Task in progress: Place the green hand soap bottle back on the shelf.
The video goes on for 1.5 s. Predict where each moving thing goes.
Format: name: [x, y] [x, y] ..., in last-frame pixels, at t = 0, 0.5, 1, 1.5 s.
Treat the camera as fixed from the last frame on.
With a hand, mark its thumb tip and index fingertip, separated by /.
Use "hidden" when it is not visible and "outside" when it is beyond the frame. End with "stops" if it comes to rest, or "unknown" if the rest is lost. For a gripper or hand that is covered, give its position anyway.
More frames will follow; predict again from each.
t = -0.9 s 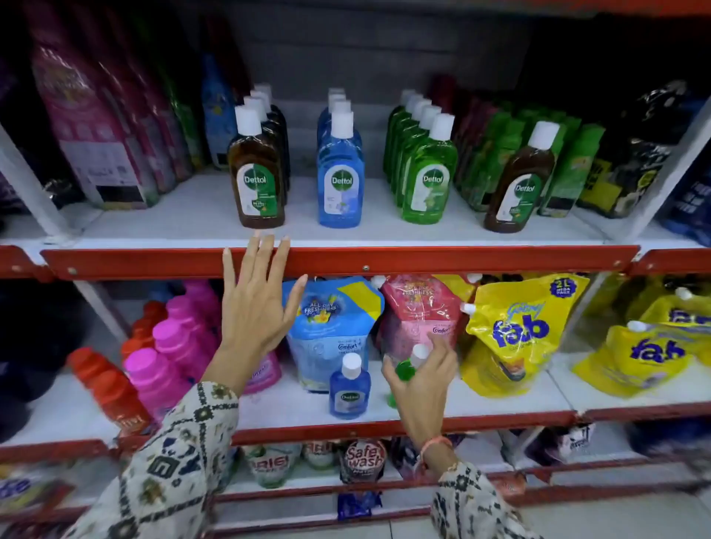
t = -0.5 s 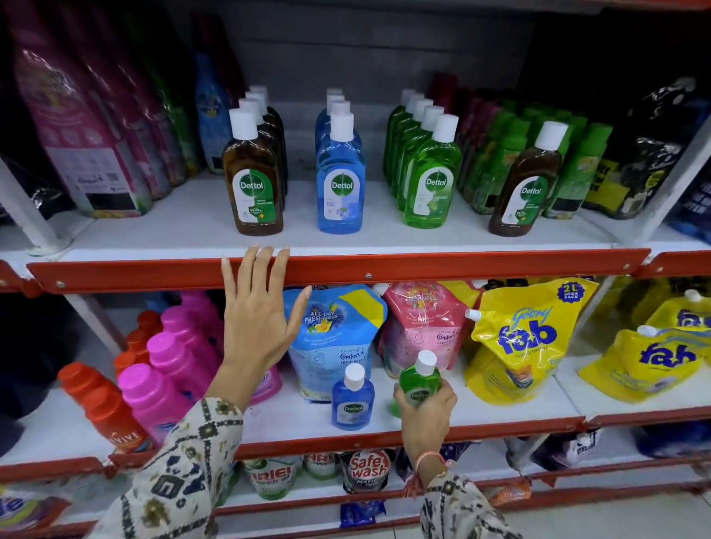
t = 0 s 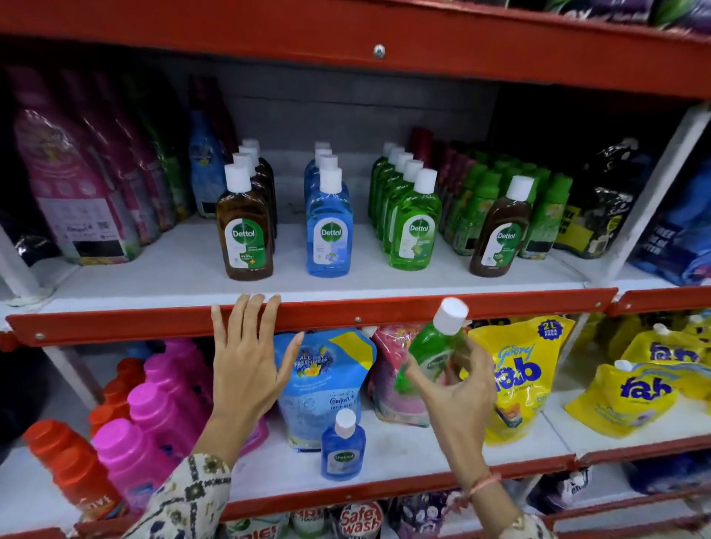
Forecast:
green Dettol bottle: [431, 349] [425, 236] [422, 242] [420, 242]
right hand: [404, 356]/[455, 330] [406, 234]/[450, 218] [404, 243]/[440, 226] [343, 402]/[386, 376]

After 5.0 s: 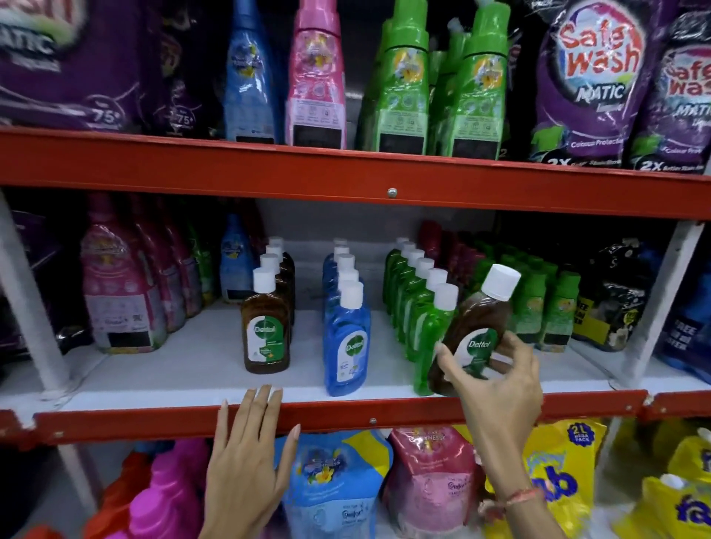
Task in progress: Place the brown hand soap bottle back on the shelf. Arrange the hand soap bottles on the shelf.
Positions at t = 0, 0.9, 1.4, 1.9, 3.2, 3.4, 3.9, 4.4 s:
brown Dettol bottle: [473, 333] [256, 346] [251, 346] [254, 348] stops
left hand: [293, 427]/[273, 397] [205, 420]/[213, 386] [201, 368]/[231, 340] [210, 370]/[238, 346] [323, 340]/[337, 342] [340, 364]/[339, 345] [426, 341]/[423, 343] [437, 338]/[431, 346]
right hand: [441, 346]/[498, 331] [220, 360]/[279, 344] [264, 358]/[272, 350] [264, 360]/[270, 352] [362, 345]/[364, 343] [400, 343]/[391, 337] [467, 333]/[448, 370] [474, 339]/[479, 379]

